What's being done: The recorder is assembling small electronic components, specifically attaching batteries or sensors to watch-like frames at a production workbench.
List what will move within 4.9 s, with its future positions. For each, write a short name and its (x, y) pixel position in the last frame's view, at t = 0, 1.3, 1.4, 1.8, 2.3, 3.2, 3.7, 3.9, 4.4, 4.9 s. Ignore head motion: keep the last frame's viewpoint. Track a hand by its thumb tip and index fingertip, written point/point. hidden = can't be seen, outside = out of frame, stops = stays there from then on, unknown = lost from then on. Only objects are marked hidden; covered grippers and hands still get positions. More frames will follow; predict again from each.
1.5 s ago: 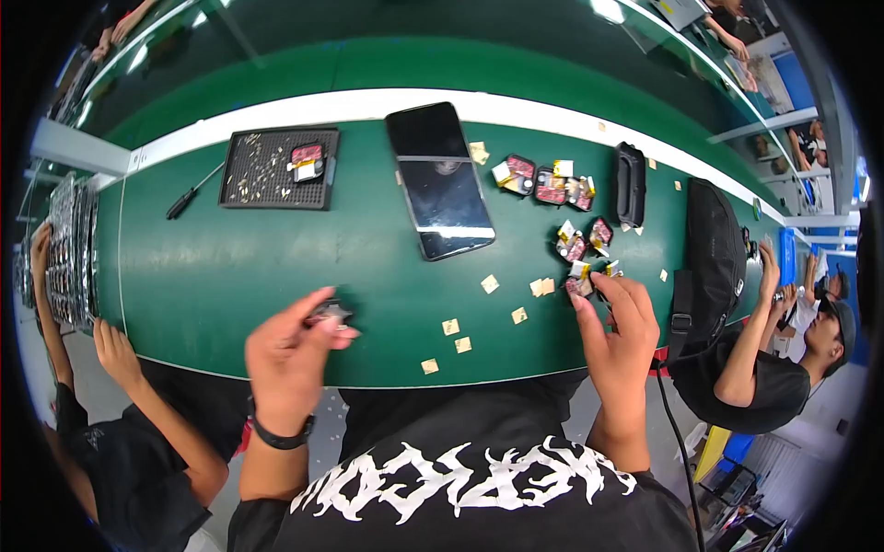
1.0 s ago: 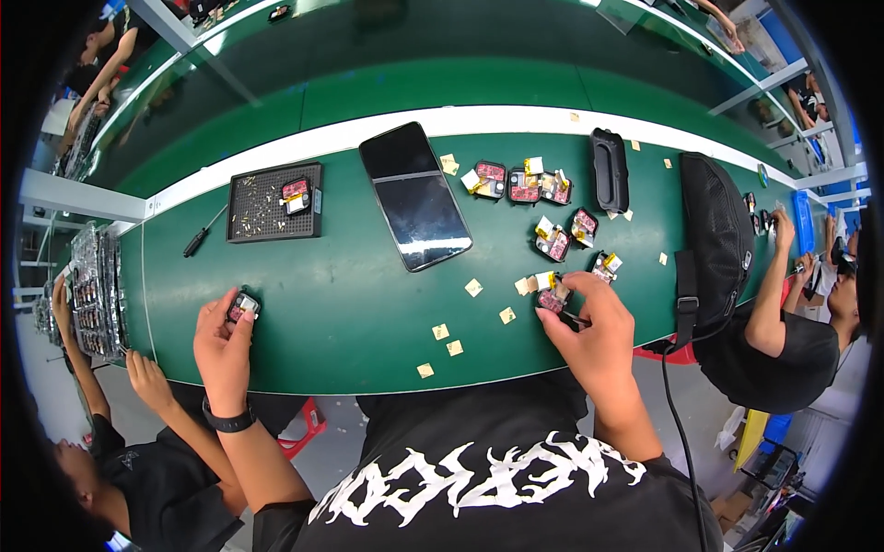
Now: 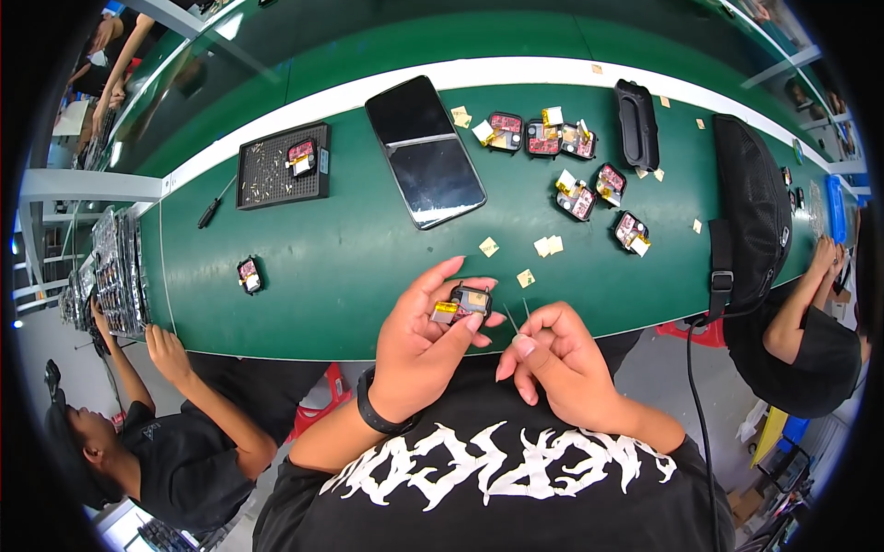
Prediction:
black watch frame with red circuit board and battery: (470, 304) (485, 307) (482, 307) (482, 303) (485, 313) (479, 322) (477, 353) (456, 349) (241, 283) (238, 283)
black watch frame with red circuit board and battery: (631, 232) (631, 232) (631, 232) (631, 232) (631, 232) (631, 232) (631, 232) (631, 232) (630, 240) (489, 313)
metal tweezers: (519, 324) hidden hidden hidden hidden hidden (548, 398) hidden hidden hidden
small yellow adhesive backing square: (477, 299) (523, 279) (521, 278) hidden hidden (609, 321) (518, 393) hidden hidden hidden
left hand: (476, 324)/(462, 259) (477, 320)/(483, 289) (475, 320)/(481, 292) (481, 316)/(483, 299) (474, 335)/(483, 310) (463, 335)/(486, 300) (443, 374)/(477, 325) (436, 361)/(456, 322) (247, 290)/(243, 274) (483, 321)/(496, 279)
right hand: (522, 341)/(519, 336) (508, 318)/(521, 320) (506, 315)/(523, 319) (500, 313)/(504, 306) (497, 311)/(510, 296) (590, 329)/(612, 325) (513, 395)/(577, 377) (589, 308)/(636, 322) (619, 254)/(642, 226) (512, 339)/(516, 287)

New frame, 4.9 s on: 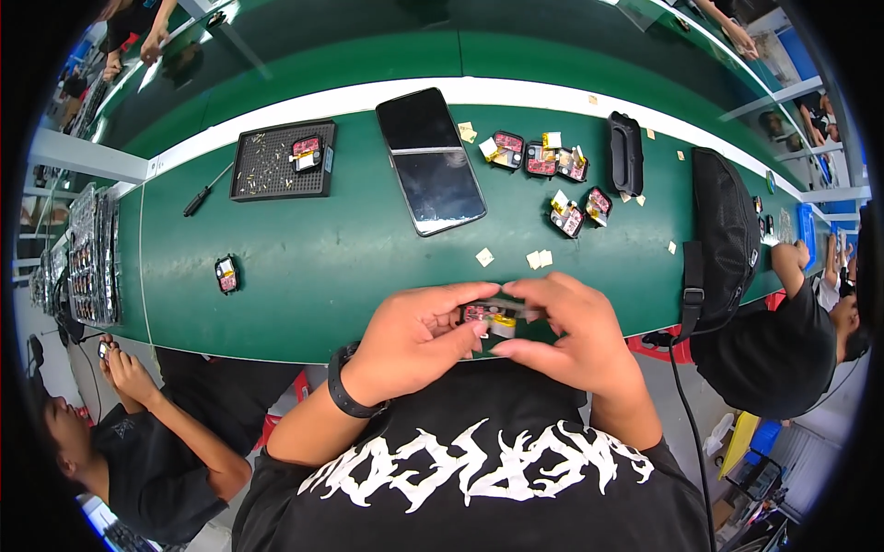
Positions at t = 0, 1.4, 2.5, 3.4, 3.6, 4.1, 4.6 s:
black watch frame with red circuit board and battery: (489, 319) (478, 300) (475, 308) (476, 314) (473, 320) (333, 300) (259, 284)
black watch frame with red circuit board and battery: (506, 150) (506, 150) (506, 150) (506, 150) (506, 150) (506, 150) (519, 166)
metal tweezers: hidden (499, 338) (501, 334) (523, 304) (529, 296) hidden hidden
left hand: (479, 327)/(492, 287) (463, 316)/(477, 282) (471, 318)/(483, 295) (471, 330)/(484, 309) (469, 337)/(486, 315) (330, 308)/(328, 283) (268, 287)/(246, 257)
right hand: (507, 344)/(514, 295) (495, 328)/(495, 333) (500, 334)/(494, 308) (492, 314)/(504, 306) (482, 324)/(499, 316) (550, 212)/(560, 179) (522, 184)/(531, 148)

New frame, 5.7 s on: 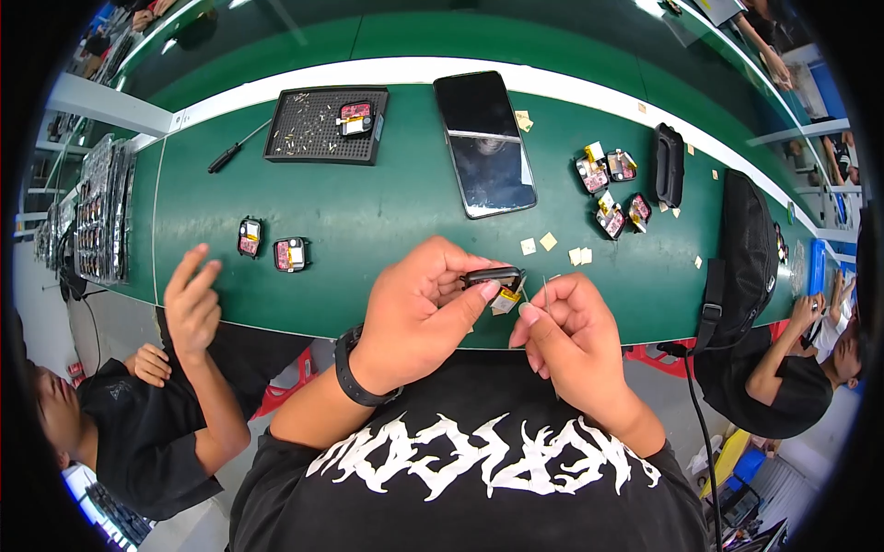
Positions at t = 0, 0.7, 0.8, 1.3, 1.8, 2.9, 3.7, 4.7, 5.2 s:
black watch frame with red circuit board and battery: (492, 280) (494, 291) (493, 289) (492, 290) (496, 287) (450, 305) (443, 324) (457, 342) (449, 350)
metal tweezers: (530, 299) (531, 315) (531, 312) (533, 330) hidden hidden (540, 362) (483, 374) (481, 382)
left hand: (488, 287)/(482, 271) (495, 303)/(494, 275) (496, 299)/(500, 270) (493, 299)/(498, 280) (496, 298)/(502, 285) (443, 316)/(456, 290) (414, 344)/(448, 286) (424, 347)/(460, 300) (427, 363)/(457, 310)
right hand: (527, 313)/(535, 306) (523, 323)/(539, 315) (528, 322)/(540, 309) (509, 323)/(519, 304) (519, 301)/(521, 295) (577, 243)/(585, 237) (515, 372)/(519, 340) (510, 378)/(497, 357) (500, 390)/(490, 362)

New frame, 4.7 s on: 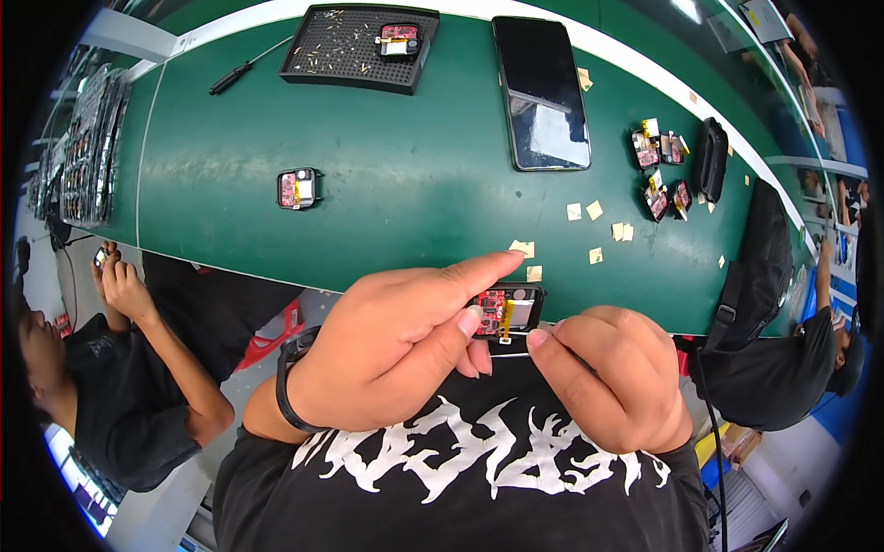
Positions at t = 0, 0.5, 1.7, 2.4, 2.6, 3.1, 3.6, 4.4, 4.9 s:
black watch frame with red circuit board and battery: (507, 310) (498, 321) (489, 314) (483, 318) (485, 320) (488, 333) stops
metal tweezers: (525, 351) (526, 360) (513, 352) (506, 346) (502, 354) (501, 365) stops
left hand: (463, 314)/(511, 261) (471, 334)/(506, 272) (460, 331)/(497, 276) (457, 329)/(491, 283) (460, 331)/(495, 281) (452, 357)/(500, 285) (450, 371)/(507, 302) (449, 367)/(510, 294) (448, 368)/(504, 294)
right hand: (551, 357)/(547, 332) (541, 370)/(545, 339) (533, 362)/(538, 328) (533, 374)/(534, 329) (532, 375)/(530, 334) (533, 383)/(529, 344) (529, 388)/(528, 357) (538, 388)/(535, 352) (531, 388)/(529, 349)

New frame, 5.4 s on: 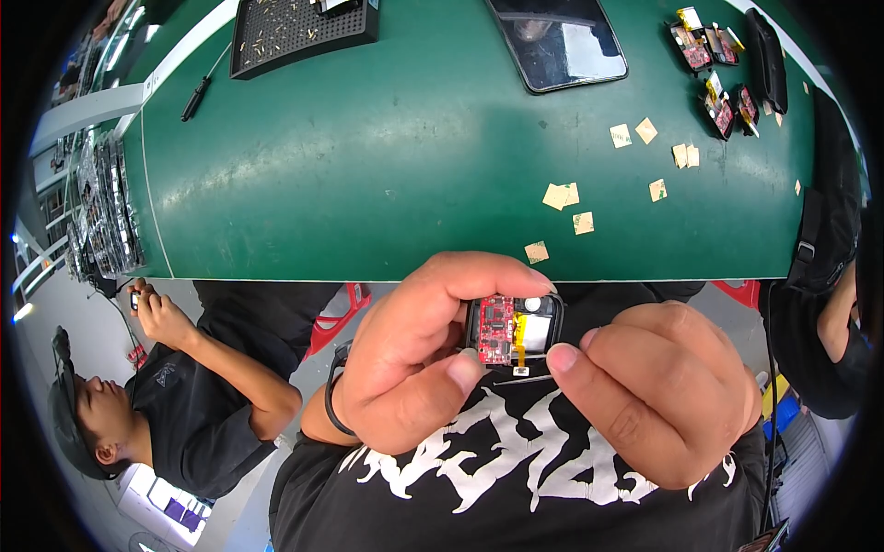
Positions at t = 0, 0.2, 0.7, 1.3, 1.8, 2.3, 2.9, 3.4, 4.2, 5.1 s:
black watch frame with red circuit board and battery: (514, 330) (515, 329) (518, 328) (521, 327) (523, 328) (529, 328) (523, 322) (524, 327) (512, 313) (555, 322)
metal tweezers: (539, 367) (539, 364) (541, 361) (539, 365) (543, 364) (542, 364) (544, 357) (536, 363) (611, 336) (562, 351)
left hand: (466, 370)/(529, 274) (464, 370)/(531, 277) (472, 366)/(529, 270) (465, 365)/(535, 278) (465, 365)/(537, 279) (468, 359)/(547, 284) (465, 357)/(540, 273) (467, 356)/(541, 278) (492, 327)/(515, 276) (477, 343)/(562, 251)
right hand: (576, 384)/(562, 351) (579, 380)/(566, 344) (575, 384)/(565, 344) (580, 383)/(567, 351) (580, 382)/(573, 349) (585, 385)/(573, 351) (586, 385)/(575, 345) (584, 396)/(570, 353) (633, 361)/(627, 318) (603, 372)/(594, 344)

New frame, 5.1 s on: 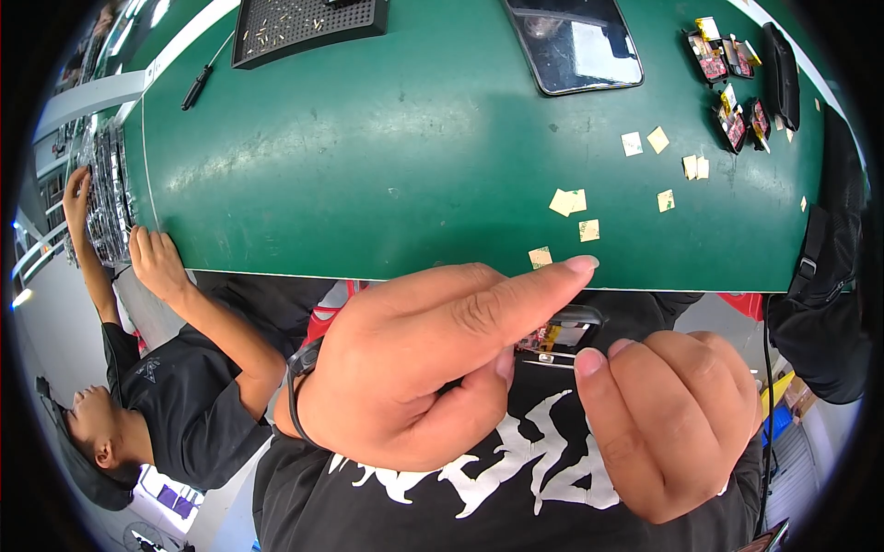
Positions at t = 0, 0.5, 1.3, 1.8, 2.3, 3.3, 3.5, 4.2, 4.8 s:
black watch frame with red circuit board and battery: (557, 334) (548, 324) (550, 328) (547, 324) (544, 322) (548, 307) stops
metal tweezers: (562, 362) (573, 354) (560, 358) (561, 357) (554, 351) (562, 340) (556, 336) (564, 337) (558, 340)
left hand: (477, 351)/(569, 263) (475, 341)/(554, 259) (474, 341)/(562, 259) (472, 337)/(556, 255) (474, 333)/(561, 262) (464, 322)/(553, 248) (468, 320)/(555, 251) (490, 319)/(549, 247) (487, 317)/(553, 255)
right hand: (602, 383)/(596, 358) (616, 377)/(610, 348) (595, 381)/(587, 343) (595, 382)/(592, 343) (603, 382)/(589, 344) (600, 374)/(592, 327) (601, 368)/(588, 323) (599, 363)/(598, 322) (602, 371)/(591, 330)

